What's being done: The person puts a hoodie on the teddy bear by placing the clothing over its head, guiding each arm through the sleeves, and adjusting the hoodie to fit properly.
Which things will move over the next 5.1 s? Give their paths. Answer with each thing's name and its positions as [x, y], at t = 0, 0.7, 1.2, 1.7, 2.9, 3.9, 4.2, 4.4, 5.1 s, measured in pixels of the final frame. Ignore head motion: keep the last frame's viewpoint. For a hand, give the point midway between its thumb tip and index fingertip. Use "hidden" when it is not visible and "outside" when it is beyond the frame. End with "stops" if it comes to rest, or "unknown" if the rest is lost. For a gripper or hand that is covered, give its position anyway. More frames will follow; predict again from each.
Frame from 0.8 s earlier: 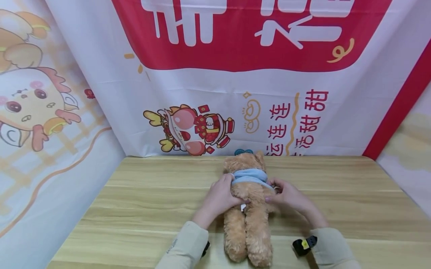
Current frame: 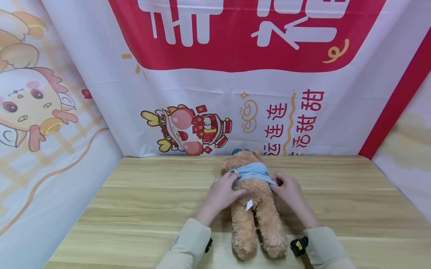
brown teddy bear: [254, 190] [254, 188] [255, 189] [257, 200] [255, 193] [255, 192] [254, 204] [255, 200] [253, 200]
light blue toy hoodie: [254, 173] [254, 169] [255, 172] [256, 178] [252, 174] [253, 171] [253, 176] [254, 176] [252, 182]
right hand: [270, 185] [263, 178] [256, 187] [260, 195] [254, 185] [257, 187] [254, 200] [258, 188] [253, 172]

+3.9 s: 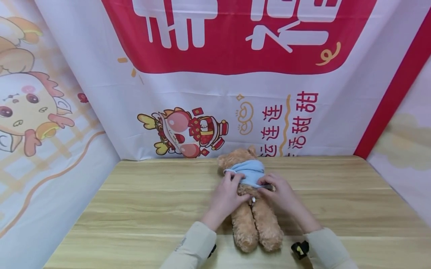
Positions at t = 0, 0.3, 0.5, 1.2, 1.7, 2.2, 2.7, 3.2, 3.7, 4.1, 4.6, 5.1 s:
brown teddy bear: [251, 193] [251, 205] [252, 201] [250, 202] [250, 204] [251, 208] [250, 208] [249, 208] stops
light blue toy hoodie: [249, 173] [249, 177] [250, 177] [248, 183] [252, 186] [254, 189] [254, 188] [255, 188] [251, 185] [253, 186] [252, 188] [246, 186]
left hand: [245, 185] [243, 184] [245, 186] [238, 186] [239, 190] [241, 193] [233, 196] [241, 189] [251, 187] [250, 187] [243, 180] [229, 197]
right hand: [254, 188] [251, 201] [254, 189] [249, 174] [250, 169] [257, 167] [264, 165] [256, 165] [261, 189] [262, 201] [263, 209] [253, 190]

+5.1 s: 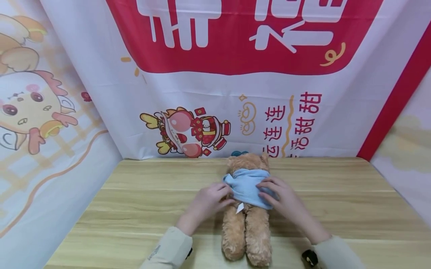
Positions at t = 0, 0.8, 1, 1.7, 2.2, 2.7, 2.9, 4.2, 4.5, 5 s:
brown teddy bear: [248, 208] [248, 208] [248, 208] [248, 208] [253, 202] [257, 196] [252, 199] [245, 192] [247, 190] [249, 185]
light blue toy hoodie: [248, 187] [250, 188] [250, 188] [252, 187] [251, 182] [250, 175] [244, 175] [239, 172] [243, 170] [244, 167]
left hand: [231, 198] [233, 195] [235, 193] [239, 193] [241, 186] [239, 183] [236, 179] [227, 177] [228, 176] [238, 177]
right hand: [255, 191] [260, 190] [260, 190] [259, 189] [259, 179] [253, 176] [245, 178] [256, 181] [261, 179] [262, 169]

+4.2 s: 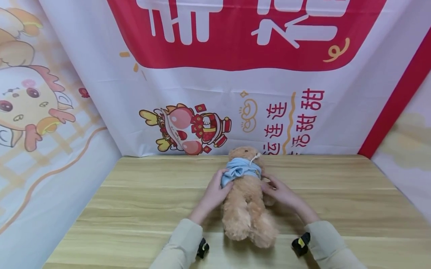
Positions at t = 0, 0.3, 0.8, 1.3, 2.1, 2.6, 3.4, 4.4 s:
light blue toy hoodie: [240, 170] [245, 168] [245, 164] [245, 165] [249, 168] [253, 172] [250, 169] [250, 175]
left hand: [228, 175] [229, 174] [239, 175] [243, 179] [247, 181] [247, 182] stops
right hand: [257, 179] [262, 177] [263, 167] [259, 174] [260, 182] [261, 185] [259, 177] [262, 187]

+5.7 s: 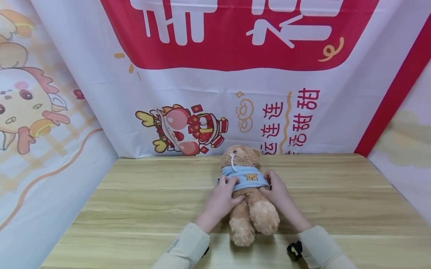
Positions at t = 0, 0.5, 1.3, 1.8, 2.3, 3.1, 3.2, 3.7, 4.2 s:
left hand: [240, 188] [243, 190] [247, 181] [249, 184] [251, 186] [235, 182] [231, 179] [232, 188] [223, 178]
right hand: [260, 184] [261, 186] [259, 184] [260, 176] [257, 174] [258, 177] [259, 177] [260, 176] [255, 180]

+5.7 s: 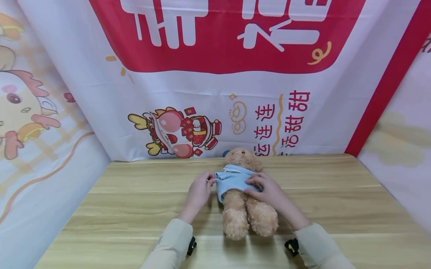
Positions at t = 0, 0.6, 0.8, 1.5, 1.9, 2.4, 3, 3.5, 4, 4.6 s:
brown teddy bear: [244, 194] [239, 196] [239, 197] [241, 200] [241, 199] [240, 199] [240, 201] [239, 202] [241, 200] [242, 199]
left hand: [213, 179] [216, 178] [215, 178] [214, 186] [215, 187] [214, 190] [212, 193] [212, 193] [214, 188] [216, 192]
right hand: [242, 186] [228, 190] [227, 194] [226, 196] [226, 195] [226, 195] [226, 200] [224, 200] [228, 199] [228, 195]

